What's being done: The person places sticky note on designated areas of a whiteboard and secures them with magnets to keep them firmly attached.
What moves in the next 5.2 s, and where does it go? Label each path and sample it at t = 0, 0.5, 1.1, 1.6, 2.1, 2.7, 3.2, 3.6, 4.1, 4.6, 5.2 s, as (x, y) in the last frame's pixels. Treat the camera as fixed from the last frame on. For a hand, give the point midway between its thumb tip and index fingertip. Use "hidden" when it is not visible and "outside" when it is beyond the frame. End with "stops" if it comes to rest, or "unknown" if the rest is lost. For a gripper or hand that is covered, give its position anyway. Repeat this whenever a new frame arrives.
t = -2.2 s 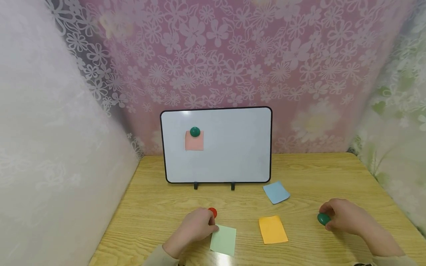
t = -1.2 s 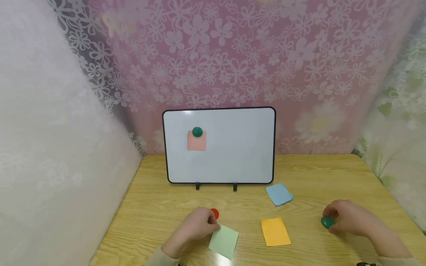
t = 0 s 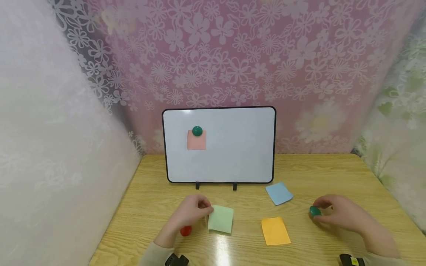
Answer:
light green sticky note: (221, 219) (218, 215) (218, 206) (225, 196) (230, 193) (233, 187) (234, 179) (234, 177) (234, 170) (233, 164) (232, 158)
round green magnet: (315, 212) (301, 203) (285, 190) (275, 183) (270, 180) (263, 177) (257, 170) (252, 167) (246, 162) (243, 159) (241, 153)
left hand: (217, 209) (214, 205) (213, 199) (219, 191) (224, 188) (228, 183) (229, 174) (230, 171) (231, 165) (230, 158) (229, 151)
right hand: (315, 212) (302, 204) (289, 190) (278, 184) (274, 182) (267, 179) (261, 172) (255, 168) (250, 164) (247, 160) (244, 154)

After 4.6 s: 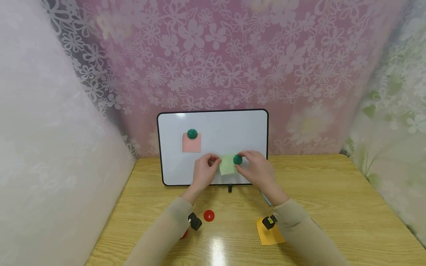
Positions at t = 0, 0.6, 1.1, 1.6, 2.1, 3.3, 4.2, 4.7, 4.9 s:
light green sticky note: (228, 165) (227, 159) (227, 154) (227, 150) (226, 148) (227, 144) stops
round green magnet: (238, 160) (235, 154) (233, 148) (232, 144) (231, 142) (230, 137) stops
left hand: (225, 160) (224, 152) (224, 147) (225, 144) (225, 142) (225, 138) (225, 137) (223, 143) (225, 148)
right hand: (241, 161) (239, 155) (238, 149) (236, 146) (235, 142) (234, 138) (235, 136) (237, 144) (238, 149)

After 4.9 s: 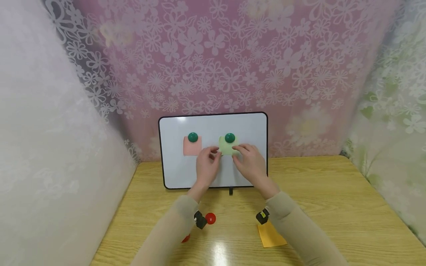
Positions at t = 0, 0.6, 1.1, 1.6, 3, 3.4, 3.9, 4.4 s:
left hand: (225, 151) (233, 182) (231, 200) (221, 211) (213, 218) stops
right hand: (237, 152) (244, 168) (252, 185) (260, 203) (278, 224) stops

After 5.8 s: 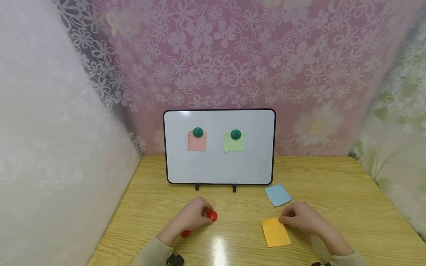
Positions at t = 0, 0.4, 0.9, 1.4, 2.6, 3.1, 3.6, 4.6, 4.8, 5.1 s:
orange sticky note: (276, 232) (273, 229) (274, 226) (274, 223) (266, 215) (252, 209) (239, 199) (229, 187) (227, 187) (224, 183)
round red magnet: (212, 216) (212, 216) (212, 216) (213, 216) (213, 207) (210, 204) (208, 199) (209, 191) stops
left hand: (217, 217) (217, 216) (218, 216) (218, 217) (219, 209) (215, 206) (214, 201) (215, 192) stops
right hand: (283, 220) (282, 217) (283, 214) (284, 212) (278, 205) (265, 199) (254, 192) (242, 179) (239, 179) (237, 176)

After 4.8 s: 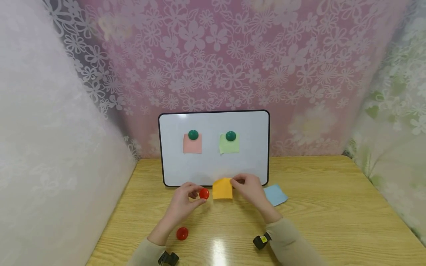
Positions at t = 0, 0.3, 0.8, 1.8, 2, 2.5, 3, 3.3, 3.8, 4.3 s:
orange sticky note: (222, 189) (220, 186) (216, 183) (203, 176) (203, 176) (200, 175) (197, 173) (196, 173) stops
round red magnet: (204, 194) (204, 194) (202, 191) (197, 185) (196, 184) (194, 182) (192, 176) (191, 172) (190, 168) (190, 164)
left hand: (210, 196) (209, 195) (208, 193) (203, 185) (202, 185) (200, 183) (198, 177) (197, 173) (196, 169) (196, 165)
right hand: (235, 181) (232, 179) (228, 176) (216, 170) (216, 170) (213, 169) (210, 167) (208, 166) stops

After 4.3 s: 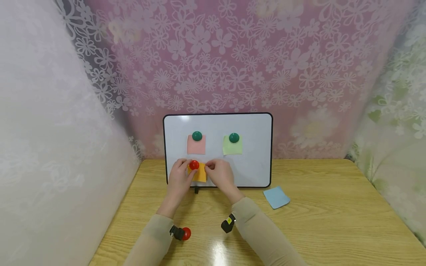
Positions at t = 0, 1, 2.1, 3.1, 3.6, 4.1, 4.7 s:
left hand: (200, 166) (200, 164) (199, 163) (198, 167) (200, 172) (205, 178) (211, 186)
right hand: (210, 166) (208, 166) (209, 166) (213, 170) (216, 176) (223, 184) (234, 189)

